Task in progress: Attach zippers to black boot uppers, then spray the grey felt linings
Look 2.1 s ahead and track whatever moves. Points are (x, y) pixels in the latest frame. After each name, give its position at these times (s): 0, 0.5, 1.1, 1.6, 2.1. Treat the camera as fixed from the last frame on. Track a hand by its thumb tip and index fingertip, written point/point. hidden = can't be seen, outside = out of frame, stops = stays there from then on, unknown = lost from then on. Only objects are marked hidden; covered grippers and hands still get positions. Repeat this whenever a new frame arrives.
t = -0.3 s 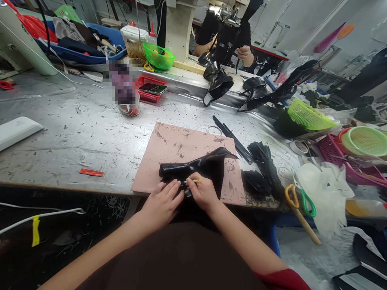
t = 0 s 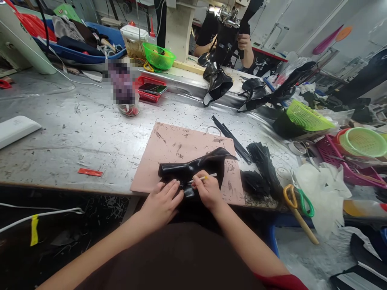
glossy black boot upper: (196, 167) (196, 167) (196, 167) (196, 167) (193, 178)
left hand: (178, 205)/(182, 192) (178, 206)/(182, 193) (179, 205)/(182, 192) (179, 205)/(182, 192) (170, 187)/(167, 178)

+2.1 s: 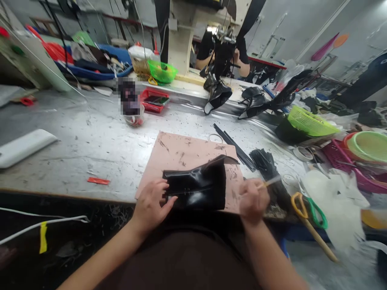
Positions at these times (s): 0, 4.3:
glossy black boot upper: (197, 186) (132, 187)
left hand: (175, 195)/(171, 186) (186, 171)/(181, 158)

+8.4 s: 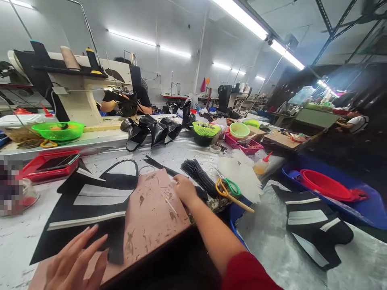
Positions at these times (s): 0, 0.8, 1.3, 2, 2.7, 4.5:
black zipper: hidden (197, 168) (210, 147) (129, 274) (145, 255) (146, 252)
left hand: (107, 249)/(112, 234) (198, 178)/(198, 178) (204, 171)/(204, 171) outside (102, 285)/outside outside
right hand: (172, 185)/(171, 182) (205, 167)/(204, 169) (220, 161)/(229, 152) (144, 272)/(139, 278) (171, 209)/(166, 205) (134, 283)/(115, 280)

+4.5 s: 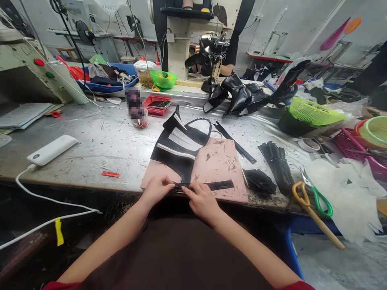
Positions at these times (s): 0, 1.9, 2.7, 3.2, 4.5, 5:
black boot upper with grey lining strips: (180, 147) (207, 238) (210, 219) (186, 214) (186, 197) (189, 198)
left hand: (173, 185)/(170, 188) (185, 246)/(178, 241) (189, 227)/(187, 227) (177, 211)/(184, 207) (172, 194)/(178, 193) (181, 201)/(182, 188)
right hand: (192, 197)/(182, 187) (222, 229)/(211, 215) (247, 229)/(246, 217) (193, 209)/(196, 217) (187, 189)/(191, 195) (188, 188)/(191, 192)

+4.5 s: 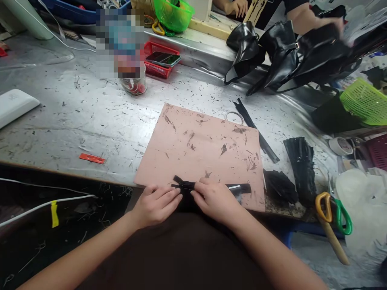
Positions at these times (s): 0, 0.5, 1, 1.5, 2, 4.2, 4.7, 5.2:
black boot upper with grey lining strips: (193, 205) (196, 205) (203, 203) (218, 207) (229, 212) (220, 207) (225, 210) (224, 203)
black zipper: (210, 187) (210, 185) (208, 184) (208, 184) (207, 184) (197, 178) (197, 179) (191, 176)
yellow-handled scissors: (324, 205) (324, 205) (324, 205) (324, 205) (324, 205) (252, 239) (244, 218) hidden
left hand: (175, 200)/(183, 197) (186, 206)/(188, 189) (192, 206)/(193, 187) (200, 202)/(206, 195) (210, 204)/(219, 195) (224, 194)/(235, 188) (225, 190)/(234, 188) (227, 187)/(237, 184)
right hand: (193, 191)/(197, 197) (195, 190)/(198, 192) (210, 187)/(216, 195) (222, 190)/(231, 193) (229, 186)/(237, 186) (248, 237)/(238, 223) (238, 210)/(233, 206) unknown

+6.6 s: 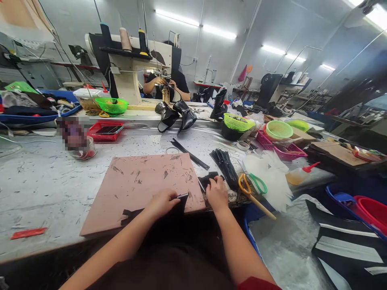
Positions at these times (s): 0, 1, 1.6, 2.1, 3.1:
black boot upper with grey lining strips: (171, 219) (174, 226) (173, 224) (169, 228) (143, 225)
black zipper: (145, 211) (140, 216) (138, 217) (131, 222) hidden
small black fabric tab: (209, 178) (178, 201) (182, 199) (180, 204) hidden
left hand: (178, 201)/(177, 202) (175, 202)/(178, 203) (176, 202)/(178, 203) (175, 204)/(178, 205) (97, 223)/(104, 217)
right hand: (211, 185)/(209, 181) (180, 197)/(178, 201) (189, 190)/(183, 194) (187, 192)/(184, 196) (164, 213)/(174, 217)

